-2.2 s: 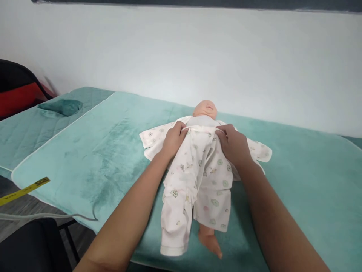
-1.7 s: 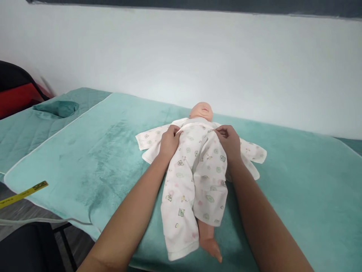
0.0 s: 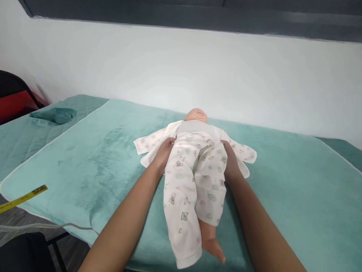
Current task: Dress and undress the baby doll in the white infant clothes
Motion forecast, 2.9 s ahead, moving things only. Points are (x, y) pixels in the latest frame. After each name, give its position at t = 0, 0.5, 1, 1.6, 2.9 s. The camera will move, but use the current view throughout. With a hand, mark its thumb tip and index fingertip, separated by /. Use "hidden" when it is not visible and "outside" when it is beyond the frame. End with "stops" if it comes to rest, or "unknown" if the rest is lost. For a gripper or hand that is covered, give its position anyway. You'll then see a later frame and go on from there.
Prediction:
white printed baby pants: (195, 185) (191, 186) (188, 186) (192, 181) (191, 177)
left hand: (181, 145)/(178, 146) (177, 143)/(178, 137) (179, 133)/(178, 137) (180, 131)/(179, 135) (177, 144)/(171, 153)
right hand: (213, 151)/(217, 147) (217, 150)/(217, 149) (202, 138)/(205, 141) (201, 129)/(203, 133) (213, 154)/(209, 151)

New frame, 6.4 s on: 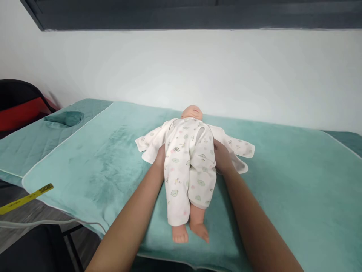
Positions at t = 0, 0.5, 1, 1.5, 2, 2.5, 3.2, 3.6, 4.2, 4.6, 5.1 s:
baby doll: (191, 150) (190, 159) stops
white printed baby pants: (189, 166) (186, 175) (187, 182) (187, 186) (184, 185) (182, 184) (189, 202) stops
white printed baby shirt: (193, 135) (193, 135) (193, 135) (193, 135) (193, 135) (193, 135) (193, 135) (193, 140) (196, 144) (197, 144) (194, 141)
right hand: (207, 145)/(204, 144) (207, 217)/(206, 207) (215, 233)/(213, 234) (216, 267)/(212, 270) (195, 242)/(195, 246) (181, 242)/(178, 253) (194, 161)/(191, 159) (177, 127)/(181, 125) (178, 124)/(180, 122) (166, 135)/(167, 130) (193, 124)/(191, 120)

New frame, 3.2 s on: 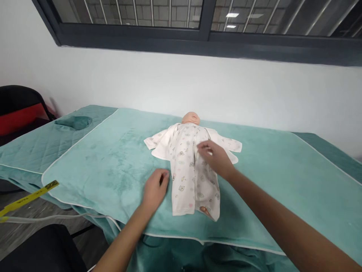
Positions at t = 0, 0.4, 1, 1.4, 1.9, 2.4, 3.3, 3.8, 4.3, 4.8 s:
white printed baby shirt: (192, 140) (192, 140) (195, 143) (196, 143) (194, 141) (192, 144) (192, 147) stops
left hand: (169, 175)/(171, 176) (160, 149)/(157, 147) (173, 156)/(173, 155) (178, 160)/(184, 151) (173, 158)/(174, 158) (179, 160)/(185, 154) (202, 159)/(204, 158) (163, 147)/(161, 136) (153, 140)/(153, 133) (142, 144)/(146, 136)
right hand: (200, 150)/(197, 149) (181, 128)/(183, 126) (181, 126)/(183, 124) (172, 134)/(172, 131) (194, 125)/(192, 122) (196, 127)/(195, 123) (196, 127)/(194, 125) (185, 130)/(179, 127) (184, 136)/(185, 129) (216, 137)/(219, 140)

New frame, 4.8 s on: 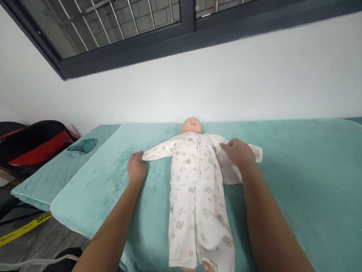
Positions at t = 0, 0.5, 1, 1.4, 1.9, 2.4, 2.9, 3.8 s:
left hand: (139, 163)/(143, 153) (135, 165)/(138, 158) (136, 163)/(140, 158) (164, 145)/(169, 140) (189, 131)/(190, 137) (189, 134)/(194, 135) (190, 135)/(193, 137) (190, 134)/(190, 129)
right hand: (223, 147)/(228, 149) (207, 150)/(209, 151) (203, 138)/(203, 140) (191, 137)/(196, 139) (196, 134)/(192, 135) (191, 132)/(194, 137) (194, 134)/(194, 136) (190, 140)/(191, 134)

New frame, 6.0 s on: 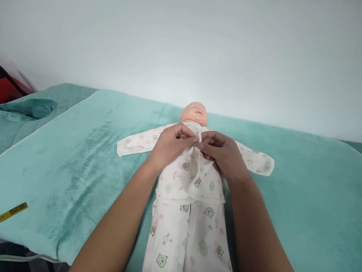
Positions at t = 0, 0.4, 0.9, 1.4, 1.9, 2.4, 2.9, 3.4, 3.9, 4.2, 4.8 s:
left hand: (197, 138)/(195, 139) (199, 140)/(194, 138) (192, 143)/(193, 136) (192, 147)/(191, 149) (201, 166)/(199, 163) (199, 159)/(196, 159) (201, 159)/(198, 158) (200, 159)/(197, 154) (199, 157)/(194, 151) (200, 154)/(195, 154) (194, 155)/(193, 157)
right hand: (197, 146)/(199, 139) (192, 149)/(195, 142) (199, 141)/(202, 144) (198, 157)/(205, 163) (202, 148)/(209, 158) (201, 155)/(209, 161) (202, 152)/(203, 159) (198, 167)/(201, 156) (196, 165)/(201, 156) (194, 162)/(200, 154) (197, 161)/(203, 154)

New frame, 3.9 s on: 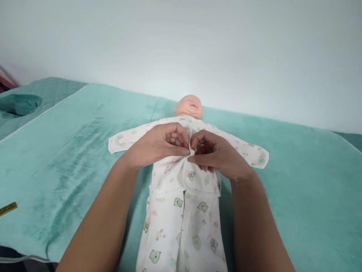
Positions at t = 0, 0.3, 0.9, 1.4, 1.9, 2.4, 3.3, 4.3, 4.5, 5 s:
left hand: (192, 152)/(187, 146) (193, 149)/(188, 150) (188, 150)/(186, 153) (182, 152)/(186, 146) (185, 149)/(183, 139) (185, 149)/(183, 147) (183, 147)/(183, 145) (178, 138)/(189, 141) (173, 142)/(180, 149) (167, 196)/(173, 188)
right hand: (189, 161)/(194, 151) (187, 158)/(194, 149) (190, 156)/(196, 149) (192, 157)/(198, 149) (193, 157)/(198, 151) (188, 151)/(189, 149) (188, 151)/(189, 147) (196, 134)/(198, 136) (192, 147)/(196, 152) (200, 199)/(193, 193)

